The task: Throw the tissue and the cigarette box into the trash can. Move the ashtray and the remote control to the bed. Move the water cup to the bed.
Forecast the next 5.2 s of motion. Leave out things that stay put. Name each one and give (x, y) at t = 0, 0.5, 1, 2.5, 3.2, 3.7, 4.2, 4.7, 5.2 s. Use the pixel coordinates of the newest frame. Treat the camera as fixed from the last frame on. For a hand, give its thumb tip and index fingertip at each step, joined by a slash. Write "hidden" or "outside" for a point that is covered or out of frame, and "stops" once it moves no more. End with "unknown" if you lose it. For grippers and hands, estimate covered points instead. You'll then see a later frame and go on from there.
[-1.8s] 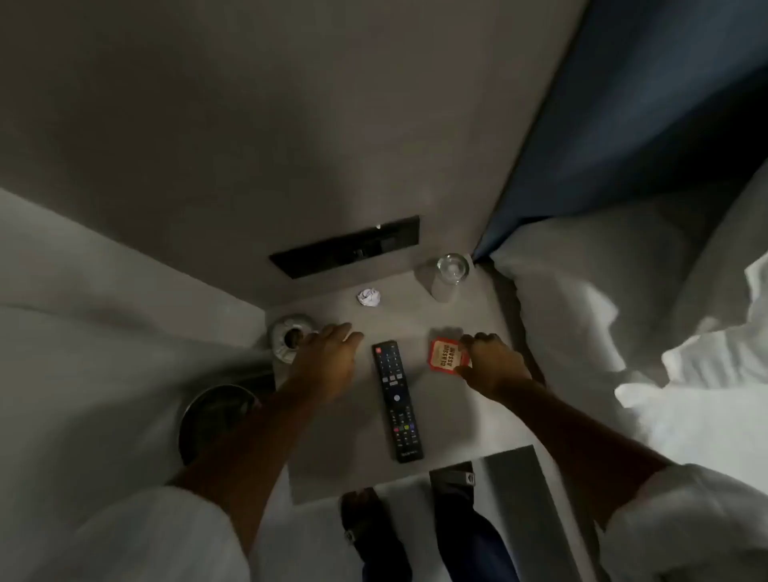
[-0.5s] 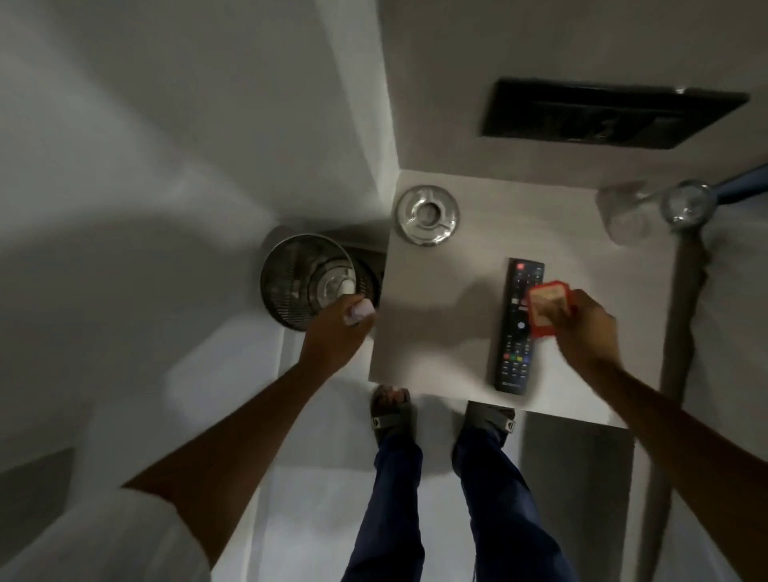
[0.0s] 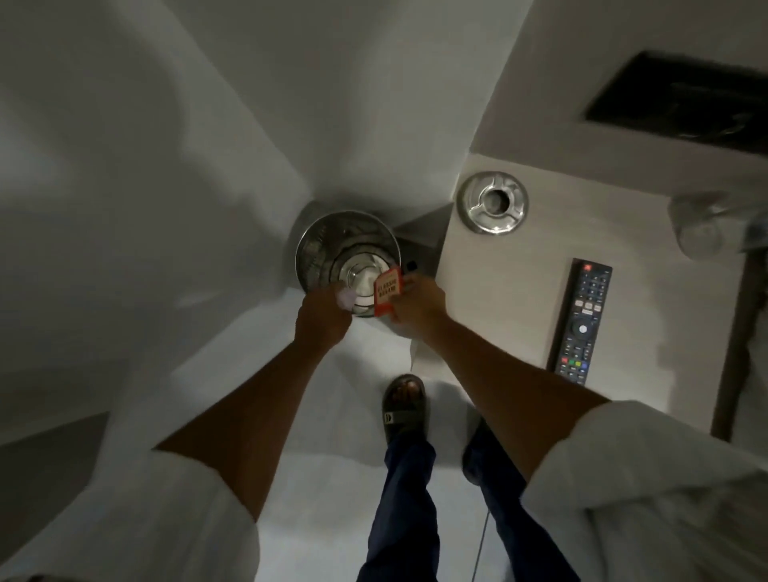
round metal ashtray: (493, 203) (493, 203) (504, 201) outside outside stops
black remote control: (582, 326) (582, 326) (579, 320) outside outside stops
clear drinking glass: (718, 224) (718, 224) (718, 224) (718, 224) (762, 216) (736, 313) outside outside outside
left hand: (351, 293)/(348, 306) (428, 275)/(431, 232) (525, 234)/(536, 167) outside outside (744, 320)/outside outside outside outside
right hand: (383, 300)/(394, 284) (507, 312)/(509, 293) (559, 366)/(596, 344) outside outside outside outside outside outside

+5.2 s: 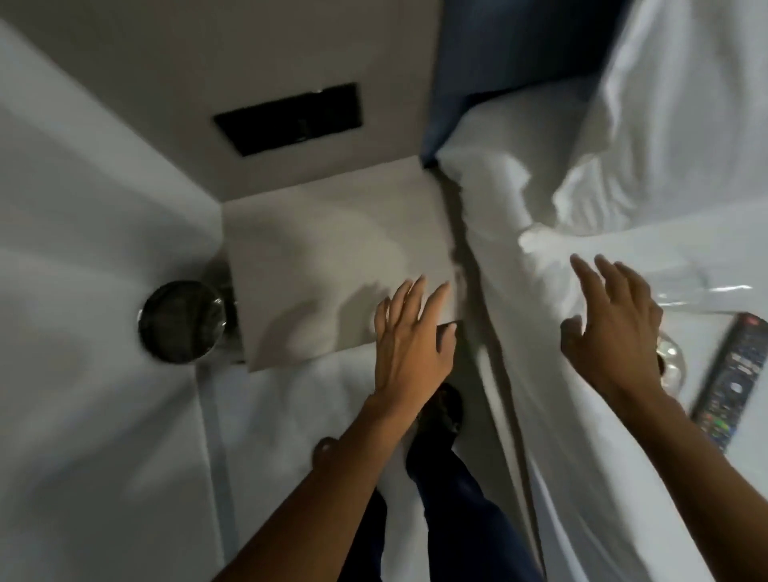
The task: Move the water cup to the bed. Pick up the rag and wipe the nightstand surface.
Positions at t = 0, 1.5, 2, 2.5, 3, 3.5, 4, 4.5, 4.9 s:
blue cloth rag: hidden outside (274, 422) (386, 308) (397, 290) (352, 255) (427, 290) (405, 237) (377, 195)
left hand: (448, 325)/(442, 286) outside (223, 411)/(221, 395) (369, 328)/(369, 302) (304, 316)/(288, 289) (304, 318)/(289, 290) stops
right hand: (577, 329)/(582, 262) outside (285, 423)/(294, 377) (402, 309)/(415, 288) (368, 305)/(385, 275) (328, 270)/(339, 241) (404, 302)/(416, 272) (380, 242)/(398, 217) (352, 200)/(369, 175)

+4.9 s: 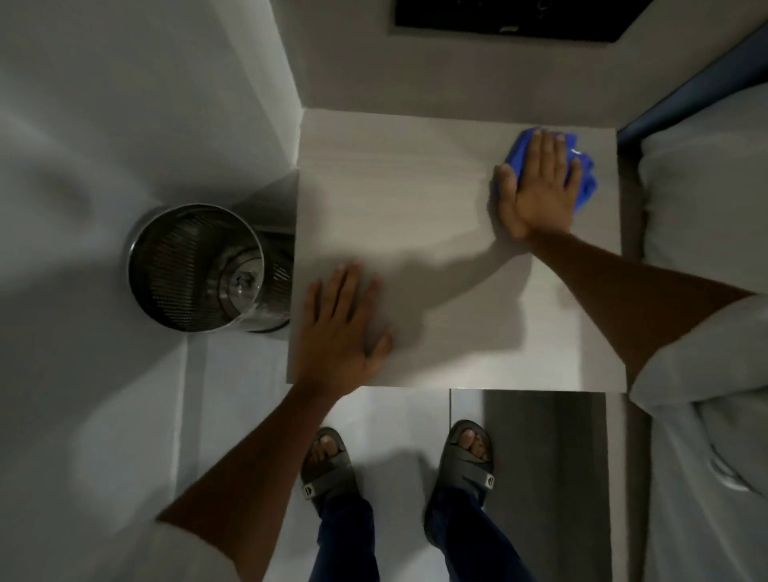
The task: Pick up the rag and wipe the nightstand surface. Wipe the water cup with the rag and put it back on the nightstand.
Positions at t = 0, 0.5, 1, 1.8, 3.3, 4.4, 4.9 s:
blue cloth rag: (548, 170) (340, 167) (467, 237) (541, 357) outside outside outside
left hand: (386, 329)/(371, 275) (381, 330)/(356, 278) (382, 327)/(352, 274) (358, 381)/(341, 335) outside outside outside/(673, 305)
right hand: (509, 167)/(541, 136) (304, 193)/(307, 147) (426, 254)/(446, 212) (518, 337)/(556, 312) outside outside outside

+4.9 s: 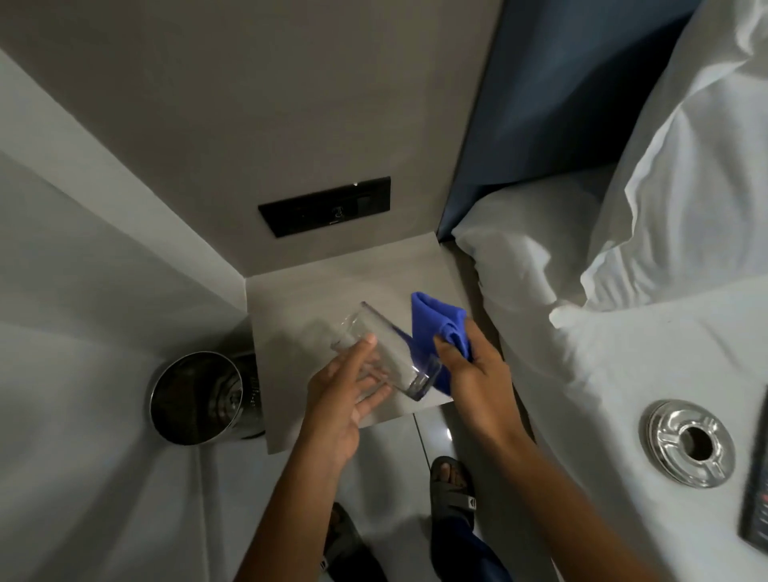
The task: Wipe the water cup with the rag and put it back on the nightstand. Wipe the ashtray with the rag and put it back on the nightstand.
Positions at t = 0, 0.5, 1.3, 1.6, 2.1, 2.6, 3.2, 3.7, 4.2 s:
round metal ashtray: (689, 443) (689, 443) (689, 443) (689, 443) (689, 443) (689, 443) (659, 435) (452, 382) (333, 378)
clear drinking glass: (386, 352) (419, 353) (420, 252) (419, 242) stops
blue cloth rag: (438, 338) (460, 321) (494, 324) (505, 331) (512, 341) (742, 404) (702, 420) (501, 376) (369, 393)
left hand: (382, 339)/(379, 346) (440, 380)/(413, 335) (430, 273)/(411, 248) (431, 261)/(408, 241) (435, 320)/(417, 290) (659, 419)/(652, 375) (663, 429)/(670, 397) (427, 392)/(422, 360) (314, 397)/(305, 366)
right hand: (443, 333)/(436, 297) (462, 322)/(453, 292) (502, 313)/(498, 306) (511, 322)/(509, 314) (516, 344)/(524, 320) (759, 422)/outside (677, 455)/(691, 402) (505, 425)/(484, 383) (390, 437)/(356, 412)

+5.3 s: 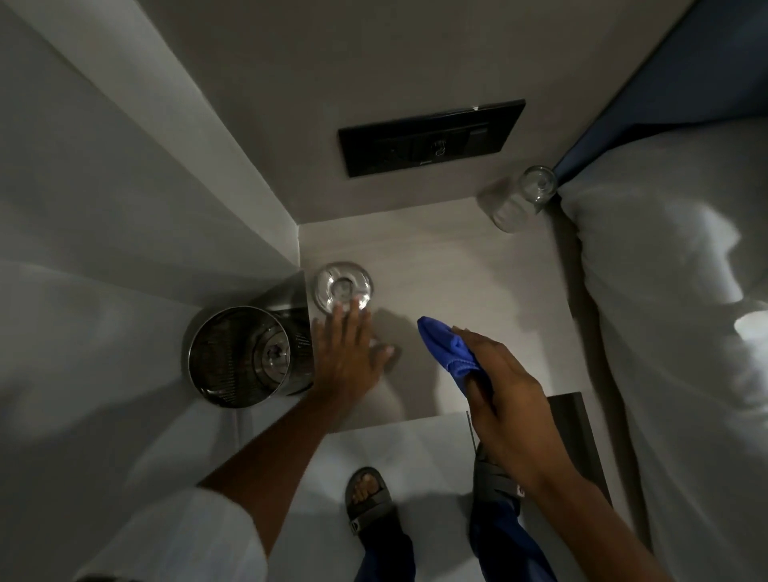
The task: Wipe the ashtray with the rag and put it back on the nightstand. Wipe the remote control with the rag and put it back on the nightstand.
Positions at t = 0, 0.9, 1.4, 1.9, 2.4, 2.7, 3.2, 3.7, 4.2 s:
black remote control: outside outside outside outside (673, 402) (514, 345) (443, 357) (536, 426) (469, 379)
blue cloth rag: (451, 354) outside outside outside (761, 312) (603, 401) (615, 545) (636, 318) (559, 491)
left hand: (388, 345)/(366, 310) (731, 441)/(744, 403) outside outside (674, 392)/(681, 373) (512, 370)/(551, 361) (430, 339)/(442, 340) (558, 419)/(563, 387) (490, 366)/(491, 368)
right hand: (474, 378)/(457, 331) outside outside outside (725, 367)/(723, 294) (586, 461)/(562, 400) (625, 559)/(592, 510) (638, 332)/(643, 272) (557, 465)/(544, 439)

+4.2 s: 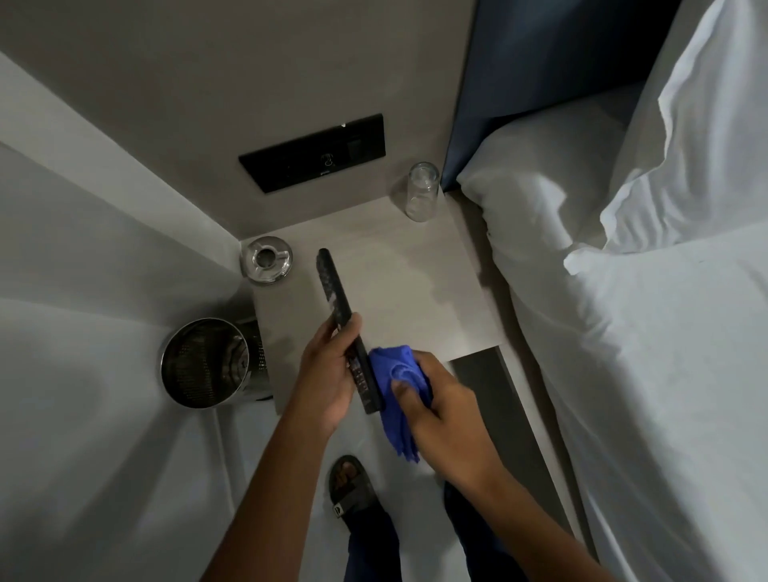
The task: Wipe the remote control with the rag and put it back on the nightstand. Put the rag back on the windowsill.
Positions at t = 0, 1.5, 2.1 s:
black remote control: (348, 331) (369, 315) (369, 315)
blue cloth rag: (401, 396) (342, 501) outside
left hand: (363, 319)/(365, 321) (306, 507)/(263, 456) outside
right hand: (400, 378)/(388, 360) (365, 495)/(399, 408) outside

